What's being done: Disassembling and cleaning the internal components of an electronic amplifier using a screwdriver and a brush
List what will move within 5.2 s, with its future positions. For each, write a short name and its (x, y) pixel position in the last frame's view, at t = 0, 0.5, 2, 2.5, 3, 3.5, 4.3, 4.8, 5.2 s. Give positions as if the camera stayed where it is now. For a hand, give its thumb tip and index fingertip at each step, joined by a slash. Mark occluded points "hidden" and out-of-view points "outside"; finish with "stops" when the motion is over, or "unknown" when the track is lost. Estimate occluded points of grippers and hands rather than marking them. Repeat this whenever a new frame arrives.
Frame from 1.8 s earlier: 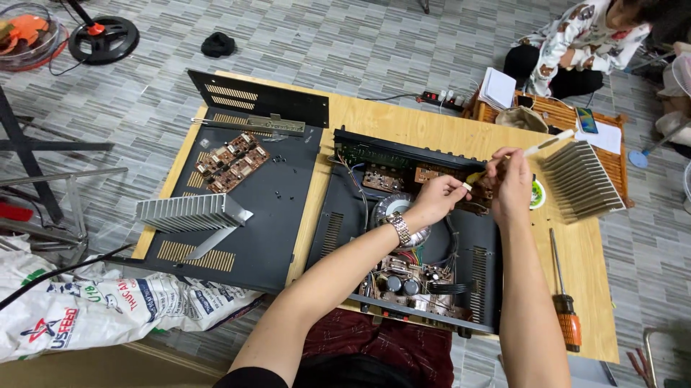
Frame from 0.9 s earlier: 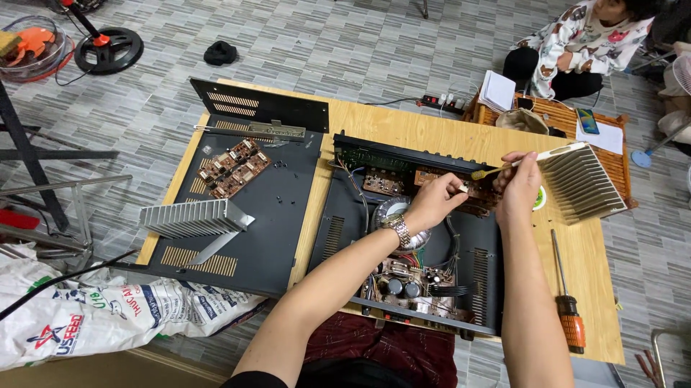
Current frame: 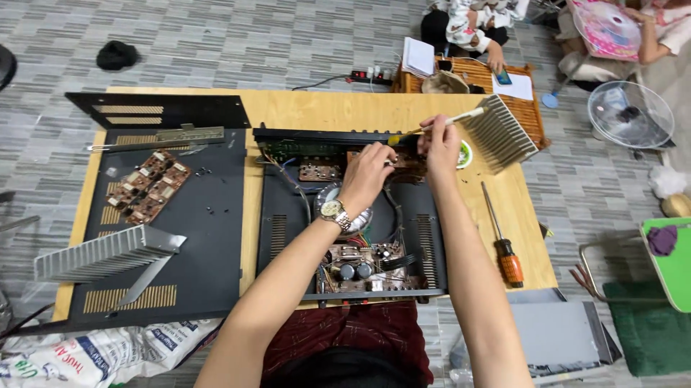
white-handled brush with yellow bristles: (436, 125) (429, 128) (420, 135) (421, 135) (421, 137) (420, 136) (419, 140) (422, 134) (428, 133)
left hand: (392, 170)/(393, 159) (390, 167)/(388, 157) (389, 165)/(387, 153) (389, 162)/(388, 151) (388, 160)/(384, 152) (383, 152)/(385, 150) stops
right hand: (443, 116)/(424, 124) (436, 118)/(414, 132) (426, 121)/(406, 138) (431, 122)/(410, 136) (432, 123)/(410, 136) (426, 122)/(407, 138) (426, 122)/(410, 139) (427, 120)/(411, 136) (440, 117)/(419, 135)

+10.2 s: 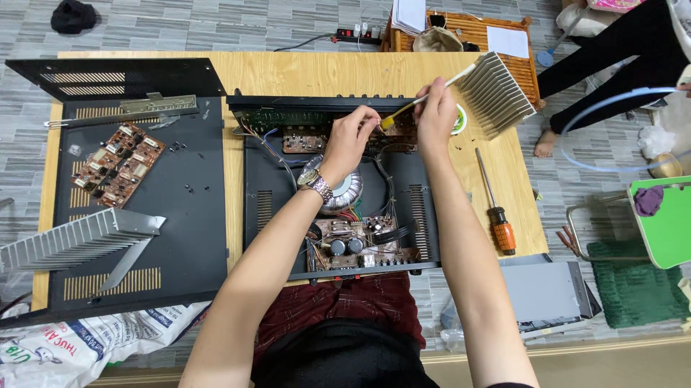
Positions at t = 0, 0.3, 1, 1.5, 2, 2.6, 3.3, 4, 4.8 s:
white-handled brush with yellow bristles: (428, 96) (438, 94) (430, 94) (419, 97) (419, 96) (418, 99) (415, 95) (414, 95) (409, 103)
left hand: (374, 120)/(380, 122) (381, 125)/(384, 121) (382, 135)/(380, 122) (376, 131)/(378, 113) (379, 120)/(378, 112) (386, 131)/(379, 117) (386, 129)/(378, 115) (376, 121)/(377, 114) (370, 119)/(371, 111)
right hand: (442, 78)/(416, 96) (455, 77)/(428, 95) (449, 79)/(421, 90) (433, 80)/(412, 94) (432, 79)/(410, 94) (426, 81)/(407, 97) (400, 90)/(395, 107) (400, 90)/(396, 113) (396, 98)/(393, 104)

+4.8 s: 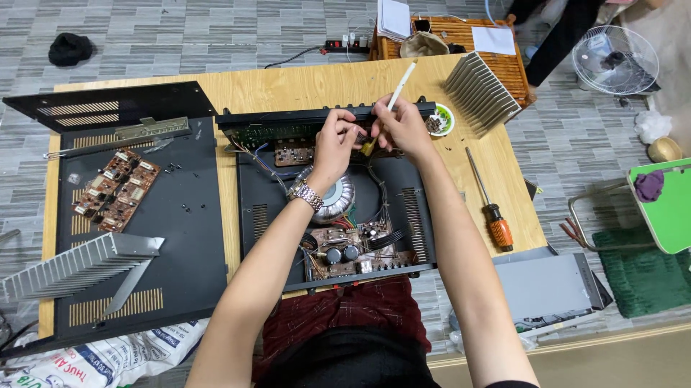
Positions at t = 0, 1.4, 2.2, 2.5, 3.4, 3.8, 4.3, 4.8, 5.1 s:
white-handled brush with yellow bristles: (390, 108) (393, 102) (393, 103) (393, 103) (396, 103) (395, 104) (398, 101) stops
left hand: (354, 127)/(354, 119) (364, 134)/(357, 121) (363, 134)/(357, 120) (362, 135)/(357, 121) (362, 134)/(357, 120) (365, 137)/(357, 122) (373, 136)/(375, 135) (377, 137)/(373, 141) (376, 136)/(374, 141)
right hand: (377, 104)/(375, 110) (391, 91)/(380, 114) (384, 93)/(381, 116) (384, 93)/(382, 118) (388, 90)/(384, 117) (388, 91)/(383, 120) (391, 89)/(385, 125) stops

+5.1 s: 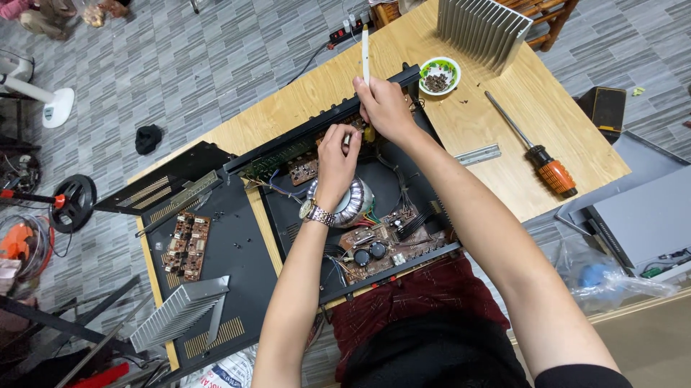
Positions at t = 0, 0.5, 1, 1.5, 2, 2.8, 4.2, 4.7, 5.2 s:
white-handled brush with yellow bristles: (367, 85) (364, 89) (362, 89) (362, 94) (362, 94) (363, 93) (390, 95) (370, 95) (355, 89)
left hand: (357, 131)/(358, 137) (356, 132)/(359, 133) (352, 133)/(344, 125) (356, 134)/(346, 128) (357, 135)/(347, 128) (360, 135)/(349, 127) (361, 136)/(352, 126) (359, 135)/(350, 126) (351, 134)/(343, 128)
right hand: (354, 78)/(364, 115) (352, 83)/(362, 115) (351, 83)/(356, 112) (349, 89)/(359, 122) (349, 86)/(358, 121) (352, 90)/(361, 123) (381, 80)/(393, 106) (358, 77)/(368, 116) (346, 79)/(356, 120)

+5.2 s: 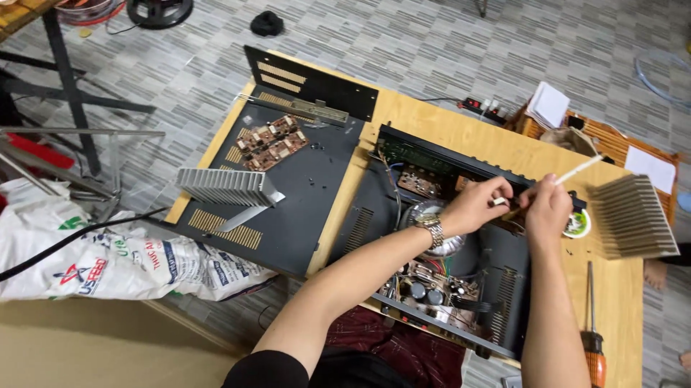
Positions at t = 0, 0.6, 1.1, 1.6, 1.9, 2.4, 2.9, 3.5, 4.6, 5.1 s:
white-handled brush with yellow bristles: (551, 186) (555, 186) (555, 187) (534, 188) (546, 193) (557, 191) stops
right hand: (553, 174)/(522, 204) (556, 173)/(531, 199) (556, 173)/(532, 199) (530, 181)/(515, 193) (546, 184)/(526, 199) (557, 182)/(532, 205) (558, 181)/(531, 207) (558, 181)/(529, 208) (556, 182)/(531, 206) (551, 180)/(528, 204)

